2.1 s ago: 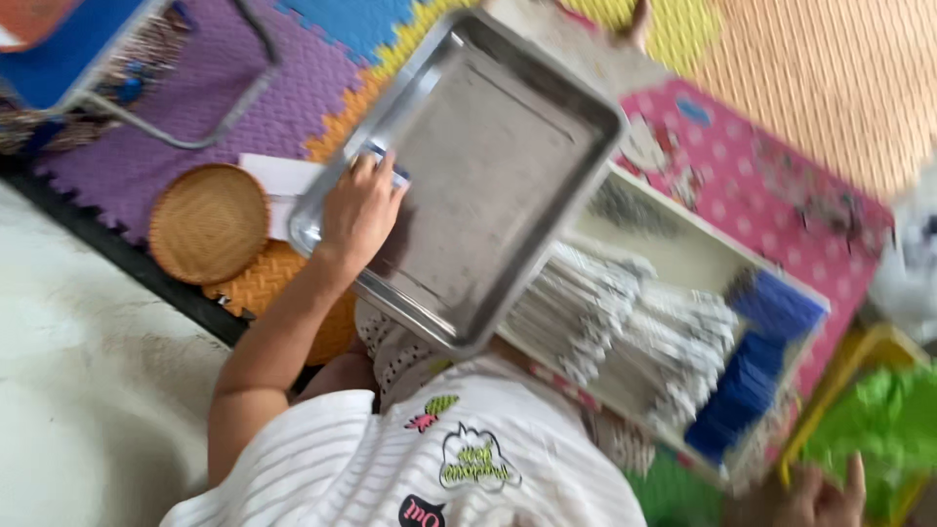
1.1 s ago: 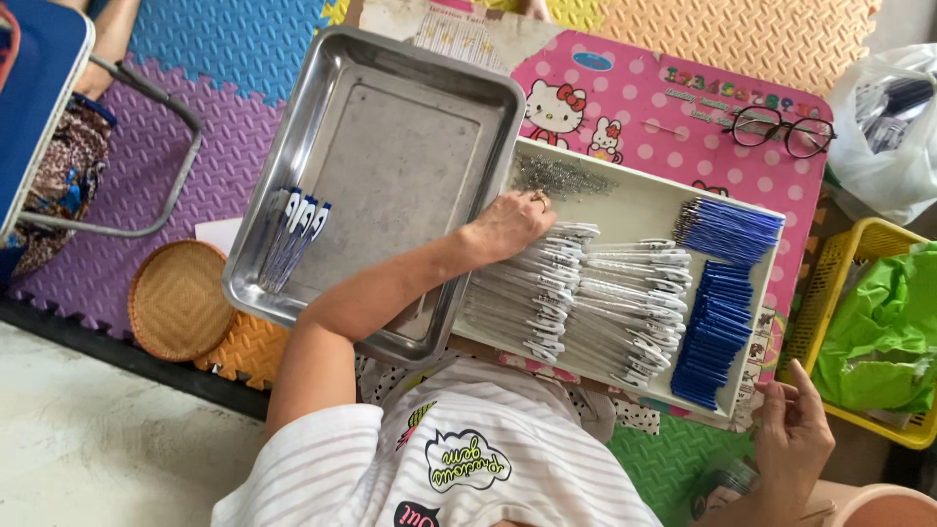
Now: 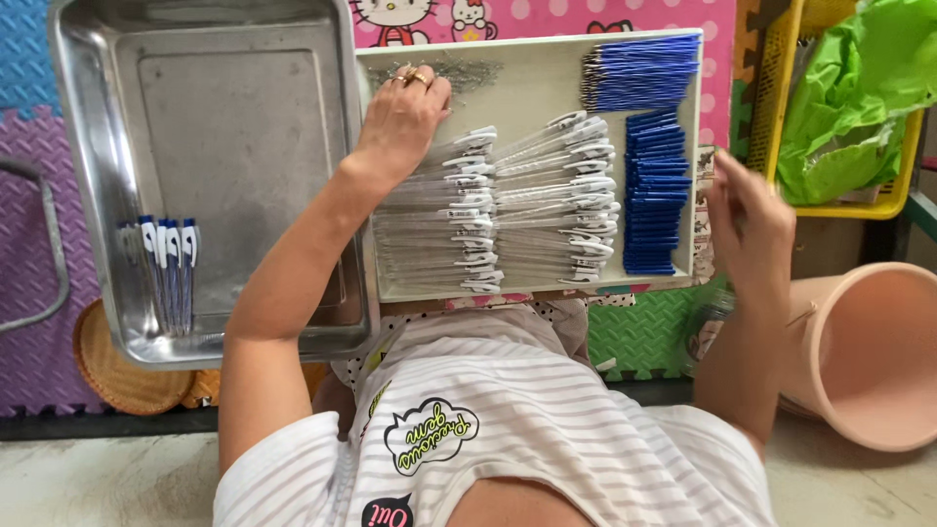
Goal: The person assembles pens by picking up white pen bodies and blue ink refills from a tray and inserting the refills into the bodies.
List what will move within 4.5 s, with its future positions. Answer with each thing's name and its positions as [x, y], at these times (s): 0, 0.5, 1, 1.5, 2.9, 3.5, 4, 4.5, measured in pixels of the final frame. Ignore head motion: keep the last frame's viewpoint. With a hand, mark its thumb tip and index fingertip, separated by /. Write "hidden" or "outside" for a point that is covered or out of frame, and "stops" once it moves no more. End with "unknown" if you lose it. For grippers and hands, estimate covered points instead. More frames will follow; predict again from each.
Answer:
thin blue ink refill: hidden [655, 63] [683, 60] [600, 122] [566, 182] [570, 155] [533, 255] [640, 191]
small metal spring: hidden [452, 114] [456, 121] [460, 128] [477, 198] [492, 258] [499, 286] [507, 261]
left hand: [442, 114]/[437, 98] [447, 120]/[452, 110] [425, 103]/[432, 108] [454, 130]/[461, 118] [466, 207]/[470, 189] [514, 215]/[515, 130] [448, 146]/[458, 138] [443, 153]/[452, 119]
right hand: [711, 184]/[716, 151] [683, 62]/[677, 54] [700, 72]/[703, 73] [639, 126]/[638, 125] [607, 174]/[621, 166] [603, 146]/[587, 133] [558, 238]/[548, 231] [671, 187]/[653, 176]

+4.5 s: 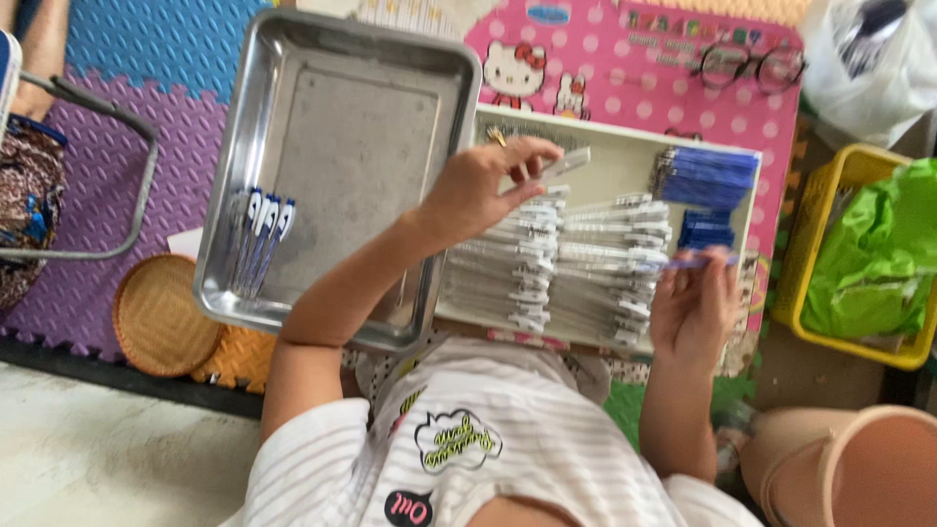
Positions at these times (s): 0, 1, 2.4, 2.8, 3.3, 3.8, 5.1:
white and clear pen body: [548, 170] [549, 250] [500, 254] [511, 256] [557, 248] [561, 254] [538, 279]
thin blue ink refill: [693, 262] [660, 200] hidden hidden hidden hidden hidden
dark blue pen plunger: hidden hidden [712, 257] [717, 276] [583, 280] [669, 240] [582, 254]
small metal spring: [562, 294] [617, 221] hidden hidden hidden hidden hidden
left hand: [537, 186]/[555, 160] [550, 271]/[576, 236] [496, 274]/[502, 245] [508, 279]/[516, 250] [554, 273]/[564, 242] [555, 279]/[568, 248] [535, 311]/[545, 270]
right hand: [722, 263]/[707, 251] [669, 197]/[658, 189] [744, 277]/[726, 259] [715, 280]/[715, 268] [594, 289]/[593, 278] [702, 244]/[703, 227] [576, 257]/[584, 244]

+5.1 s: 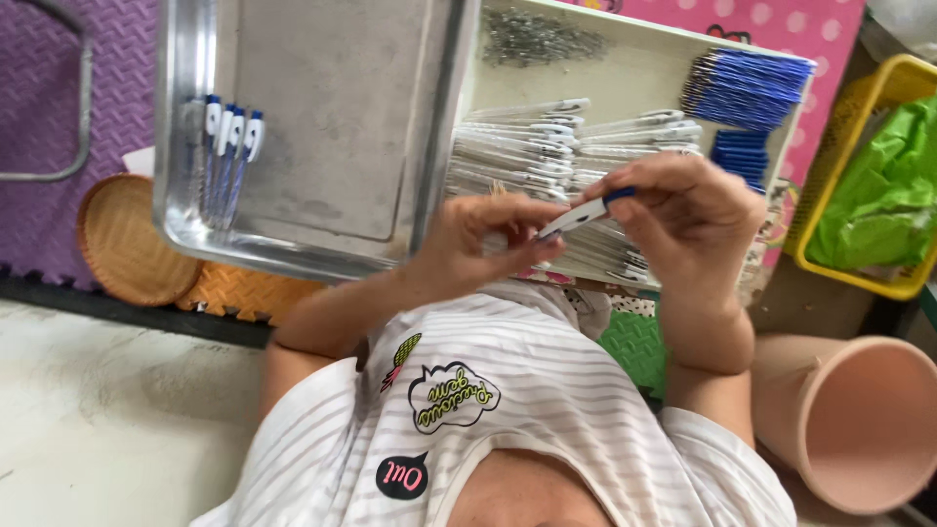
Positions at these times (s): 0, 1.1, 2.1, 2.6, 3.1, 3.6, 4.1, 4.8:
white and clear pen body: [564, 224] [555, 229] [564, 189] [557, 179] [560, 184] [552, 185] [248, 127] [425, 226]
dark blue pen plunger: [618, 195] [612, 209] [609, 159] [600, 142] [595, 154] [599, 147] [251, 52] [488, 165]
left hand: [554, 259]/[568, 211] [537, 265]/[559, 221] [550, 230]/[565, 179] [559, 215]/[569, 167] [552, 208]/[559, 166] [554, 207]/[565, 162] [282, 131]/[271, 101] [448, 244]/[441, 209]
right hand: [611, 198]/[621, 182] [622, 211]/[619, 192] [547, 216]/[599, 122] [602, 211]/[601, 124] [522, 195]/[528, 146] [576, 215]/[628, 115] [645, 221]/[675, 167] [541, 237]/[562, 163]

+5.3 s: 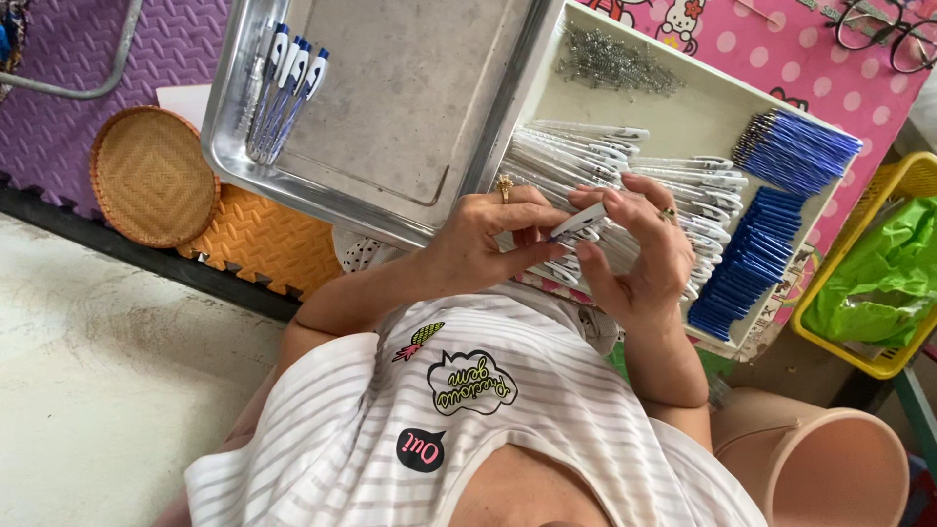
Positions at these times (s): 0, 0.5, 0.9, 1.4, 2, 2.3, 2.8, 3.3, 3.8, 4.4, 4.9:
white and clear pen body: [574, 222] [588, 206] [435, 110] [318, 91] [308, 81] [333, 96] stops
dark blue pen plunger: [591, 177] [619, 192] [465, 117] [341, 57] [325, 54] [335, 58] stops
thin blue ink refill: hidden hidden hidden hidden hidden hidden hidden hidden hidden [820, 152] [843, 204]
left hand: [567, 252]/[575, 227] [576, 223]/[582, 209] [435, 116]/[439, 88] [320, 109]/[267, 65] [302, 109]/[258, 72] [379, 103]/[360, 74] [568, 180]/[569, 185] [552, 174]/[578, 179] [576, 79]/[601, 90] [625, 76]/[645, 77] [673, 74]/[694, 64]
right hand: [573, 248]/[606, 198] [548, 214]/[563, 185] [635, 232]/[665, 176] [685, 255]/[710, 213] [731, 280]/[759, 243] [778, 303]/[800, 273] [725, 275]/[723, 260] [820, 263]/[815, 250] [856, 165]/[854, 152] [859, 169]/[855, 173] [849, 208]/[858, 210]

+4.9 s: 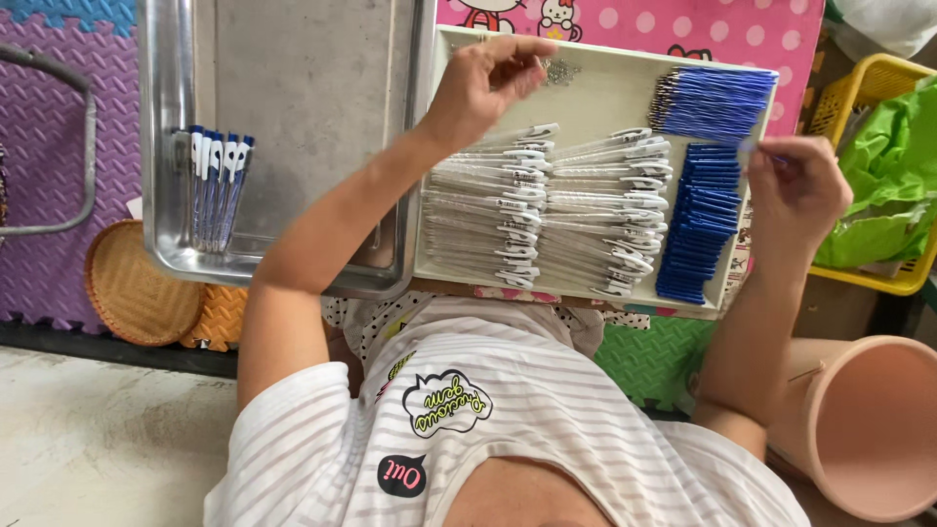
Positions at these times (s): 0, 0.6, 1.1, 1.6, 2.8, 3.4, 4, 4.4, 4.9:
white and clear pen body: hidden hidden hidden hidden hidden [508, 191] [525, 249] [529, 252] [529, 243]
thin blue ink refill: [750, 146] [645, 256] [651, 256] [627, 251] [571, 275] [673, 269] [624, 249] [622, 249] [582, 215]
small metal spring: [545, 62] [527, 258] [534, 251] [537, 251] [544, 293] [646, 280] [571, 254] [567, 254] hidden
left hand: [538, 76]/[551, 62] [522, 268]/[521, 250] [524, 258]/[531, 243] [526, 258]/[534, 245] [547, 300]/[550, 257] [515, 192]/[516, 196] [515, 244]/[548, 228] [506, 254]/[543, 238] [520, 252]/[538, 232]
right hand: [757, 149]/[765, 149] [704, 269]/[700, 254] [699, 266]/[699, 251] [679, 256]/[680, 245] [596, 268]/[584, 259] [695, 273]/[688, 258] [659, 255]/[652, 243] [655, 248]/[649, 238] [577, 222]/[605, 192]

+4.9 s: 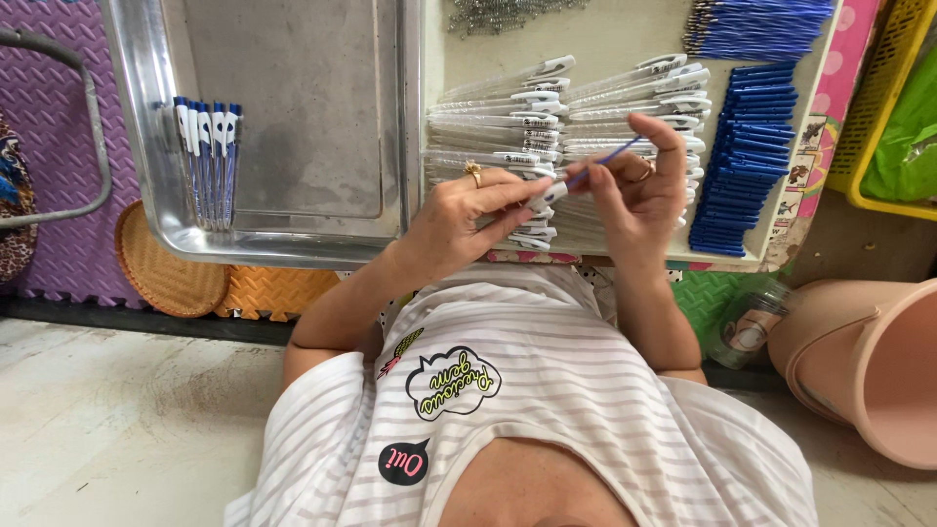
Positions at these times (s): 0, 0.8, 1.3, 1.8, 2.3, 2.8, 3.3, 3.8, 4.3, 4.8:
white and clear pen body: [539, 199] [542, 217] [528, 205] outside [159, 198] outside outside [502, 207] [534, 209] [506, 174]
dark blue pen plunger: hidden hidden [770, 112] [760, 125] [750, 119] [820, 108] [809, 167] [662, 199] [615, 206] [590, 203]
left hand: [529, 210]/[549, 186] [532, 223]/[542, 200] [527, 217]/[528, 192] outside [184, 205]/[137, 189] outside outside [509, 229]/[518, 185] [579, 221]/[577, 205] [561, 192]/[560, 182]
right hand: [595, 170]/[628, 131] [642, 217]/[647, 187] [820, 137]/[789, 115] [790, 141]/[761, 128] [772, 134]/[756, 114] [823, 117]/[820, 92] [806, 169]/[851, 156] [711, 200]/[709, 173] [608, 217]/[623, 187] [591, 223]/[596, 186]

